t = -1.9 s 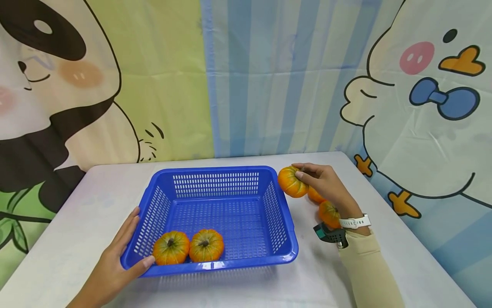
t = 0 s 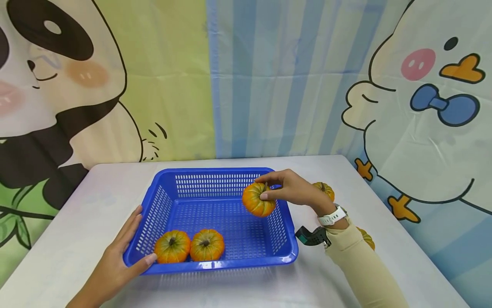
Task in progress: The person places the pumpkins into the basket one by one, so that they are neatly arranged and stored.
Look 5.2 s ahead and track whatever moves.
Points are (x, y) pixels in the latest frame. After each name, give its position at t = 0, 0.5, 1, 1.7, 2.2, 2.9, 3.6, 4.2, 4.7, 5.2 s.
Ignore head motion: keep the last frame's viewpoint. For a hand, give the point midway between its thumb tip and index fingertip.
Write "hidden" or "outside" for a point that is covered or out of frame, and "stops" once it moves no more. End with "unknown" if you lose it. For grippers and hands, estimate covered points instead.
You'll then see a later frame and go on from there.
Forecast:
small orange pumpkin: (259, 199) (251, 203) (243, 208) (238, 225) (239, 236) (242, 244) stops
right hand: (256, 191) (246, 195) (238, 201) (229, 220) (229, 232) (233, 240) (233, 215) (252, 203) (276, 205) (299, 211)

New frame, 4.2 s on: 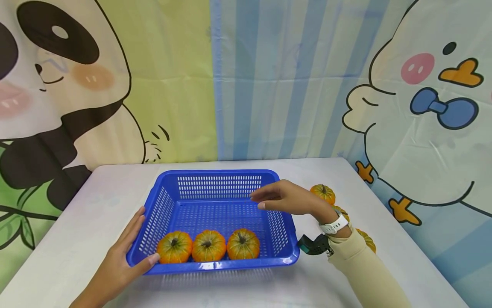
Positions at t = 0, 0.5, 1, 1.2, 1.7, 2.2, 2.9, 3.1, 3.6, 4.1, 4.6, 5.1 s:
small orange pumpkin: (364, 242) (364, 242) (364, 242) (364, 242) (364, 242) (364, 242) (364, 242) (358, 245) (355, 248) (354, 249) (350, 249) (346, 244)
right hand: (253, 204) (278, 206) (300, 212) (309, 217) (333, 222) (354, 224) (360, 239) (359, 241) (355, 240) (353, 239) (349, 239) (346, 234)

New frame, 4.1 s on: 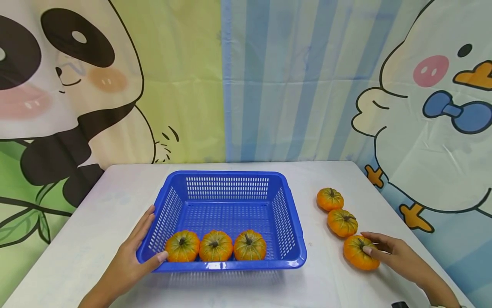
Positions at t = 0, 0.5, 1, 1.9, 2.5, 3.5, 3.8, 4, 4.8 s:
small orange pumpkin: (361, 252) (358, 252) (354, 247) (326, 228) (315, 214) (281, 202) (270, 198) (261, 194) (235, 181)
right hand: (361, 244) (357, 244) (354, 239) (326, 219) (315, 205) (280, 192) (269, 188) (259, 186) (233, 171)

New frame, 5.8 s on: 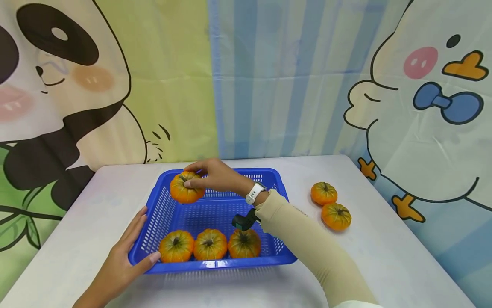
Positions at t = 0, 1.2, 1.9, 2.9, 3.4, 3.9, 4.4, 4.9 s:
small orange pumpkin: (187, 187) (186, 203) (183, 212) stops
right hand: (181, 179) (179, 197) (178, 205) (169, 182) (178, 183) (196, 183) (229, 181) (254, 189)

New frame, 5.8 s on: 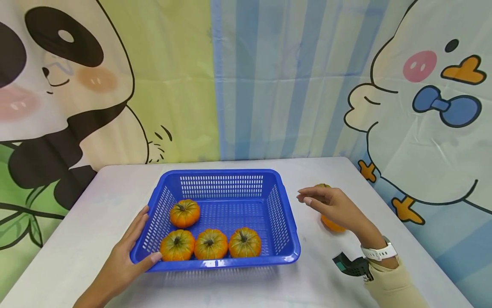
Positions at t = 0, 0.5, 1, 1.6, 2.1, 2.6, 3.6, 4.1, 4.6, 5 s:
small orange pumpkin: (334, 221) (334, 221) (334, 221) (334, 221) (336, 219) (337, 218) (319, 209) (310, 202) (299, 194) (287, 188)
right hand: (301, 198) (329, 205) (350, 204) (340, 208) (340, 210) (339, 211) (321, 201) (313, 193) (301, 186) (291, 179)

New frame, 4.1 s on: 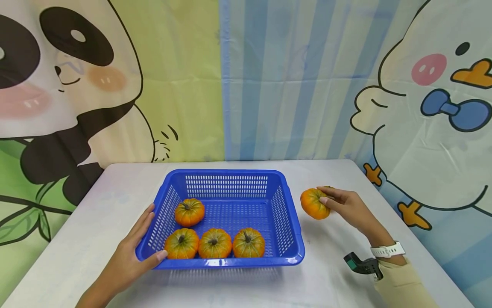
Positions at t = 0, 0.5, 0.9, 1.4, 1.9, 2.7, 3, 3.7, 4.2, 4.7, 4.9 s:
small orange pumpkin: (316, 204) (304, 196) (294, 190) (278, 181) (256, 178) (231, 176) (227, 181) (223, 194) (221, 205) (224, 212) (225, 213)
right hand: (318, 195) (306, 187) (296, 181) (280, 172) (257, 168) (228, 167) (223, 173) (217, 187) (215, 199) (217, 206) (219, 209)

